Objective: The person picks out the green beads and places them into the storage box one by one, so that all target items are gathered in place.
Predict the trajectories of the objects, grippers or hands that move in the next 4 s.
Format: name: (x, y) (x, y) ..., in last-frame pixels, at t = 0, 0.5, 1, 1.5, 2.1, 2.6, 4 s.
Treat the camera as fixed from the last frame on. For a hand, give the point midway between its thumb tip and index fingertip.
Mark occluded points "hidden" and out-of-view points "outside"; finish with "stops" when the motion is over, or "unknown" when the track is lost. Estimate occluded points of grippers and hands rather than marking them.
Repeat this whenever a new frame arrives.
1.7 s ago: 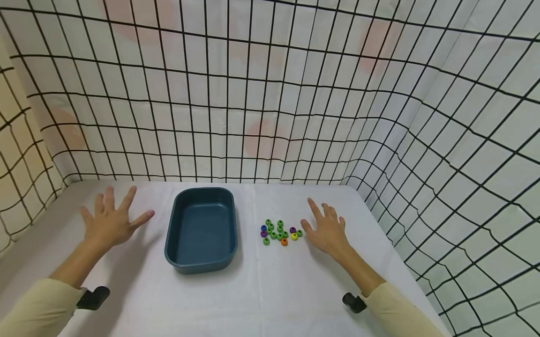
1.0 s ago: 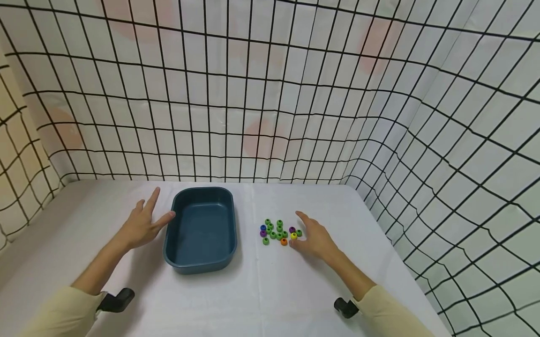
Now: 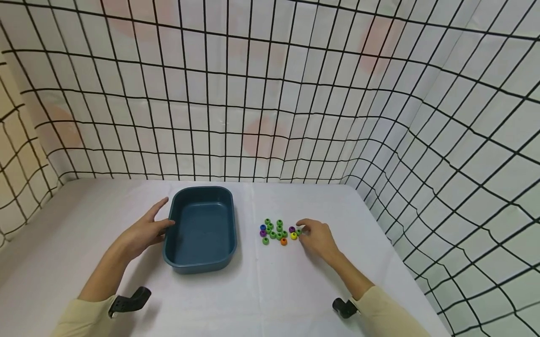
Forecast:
dark blue storage box: (201, 229) (203, 229) (212, 229) (213, 228) (212, 228) (213, 229) (219, 238)
green bead: (299, 232) (298, 233) (299, 232) (299, 232) (298, 218) (276, 207) (227, 207)
left hand: (176, 210) (182, 211) (191, 211) (192, 210) (192, 211) (192, 211) (199, 218)
right hand: (303, 231) (301, 233) (301, 234) (302, 233) (301, 219) (279, 208) (230, 207)

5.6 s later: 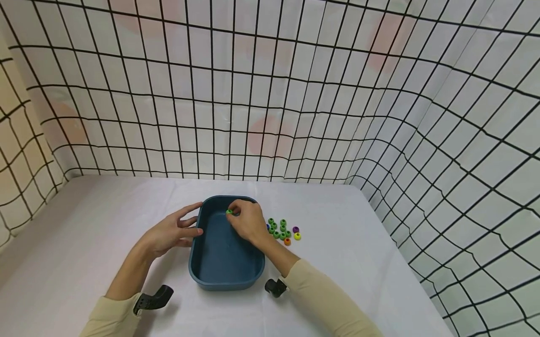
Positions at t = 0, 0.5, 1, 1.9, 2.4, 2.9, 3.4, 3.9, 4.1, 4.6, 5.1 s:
green bead: (229, 212) (229, 213) (213, 226) stops
right hand: (231, 212) (230, 212) (230, 211) (238, 206) (259, 203) (282, 210) (296, 220) (302, 231) (303, 234) stops

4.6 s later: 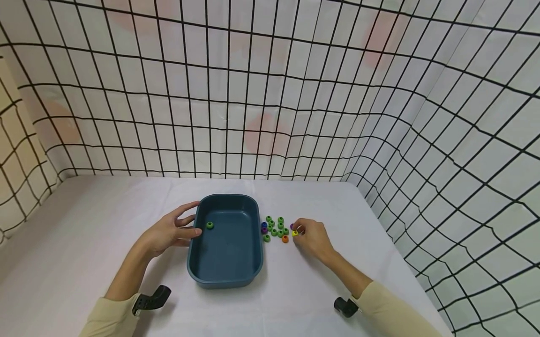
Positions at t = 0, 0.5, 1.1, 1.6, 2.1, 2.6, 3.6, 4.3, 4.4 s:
yellow bead: (294, 233) (295, 233) (290, 221) (273, 207) (250, 205) (234, 209) (233, 213) (228, 226) (228, 226)
right hand: (298, 234) (298, 234) (292, 222) (274, 208) (252, 205) (236, 209) (235, 213) (239, 210) (244, 208)

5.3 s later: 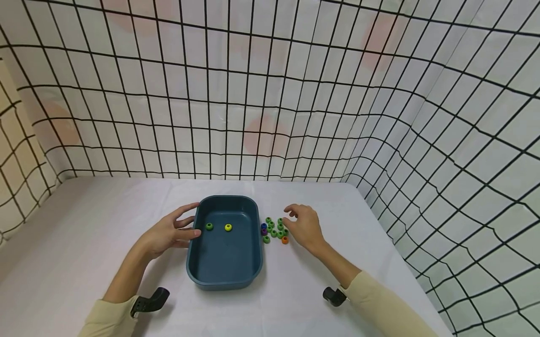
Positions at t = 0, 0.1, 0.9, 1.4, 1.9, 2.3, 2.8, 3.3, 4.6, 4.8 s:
purple bead: (293, 228) (293, 228) (293, 228) (293, 227) (293, 227) (291, 223) (280, 214) (266, 208) (246, 210) (245, 211)
right hand: (288, 215) (291, 217) (296, 227) (295, 227) (295, 228) (294, 222) (282, 215) (268, 209) (249, 211) (248, 211)

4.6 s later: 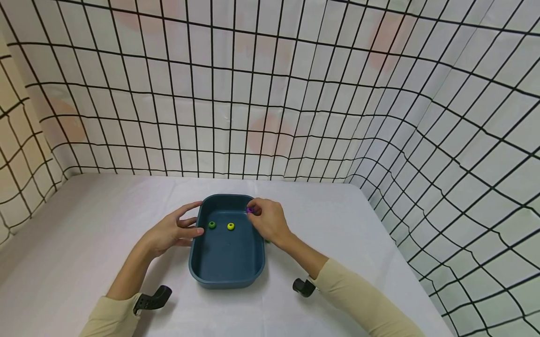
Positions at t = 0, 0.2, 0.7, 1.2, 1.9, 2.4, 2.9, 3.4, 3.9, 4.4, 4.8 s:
purple bead: (249, 210) (247, 210) (245, 227) stops
orange bead: (287, 240) (287, 240) (287, 240) (287, 240) (287, 240) (287, 240) (287, 240) (287, 239) (289, 238) (289, 235) (284, 224)
right hand: (252, 210) (251, 210) (251, 210) (261, 207) (283, 220) (291, 230) (292, 235) (290, 236) (289, 237) (290, 234) (285, 225)

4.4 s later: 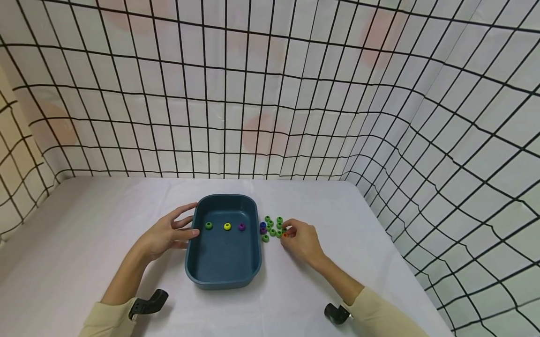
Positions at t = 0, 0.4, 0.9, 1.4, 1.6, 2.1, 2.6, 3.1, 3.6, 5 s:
orange bead: (285, 234) (280, 223) (269, 213) (253, 210) (246, 214) (243, 223) (243, 223) (245, 234) stops
right hand: (286, 232) (282, 224) (270, 214) (255, 210) (248, 214) (245, 221) (245, 221) (255, 214) (277, 220) (288, 231)

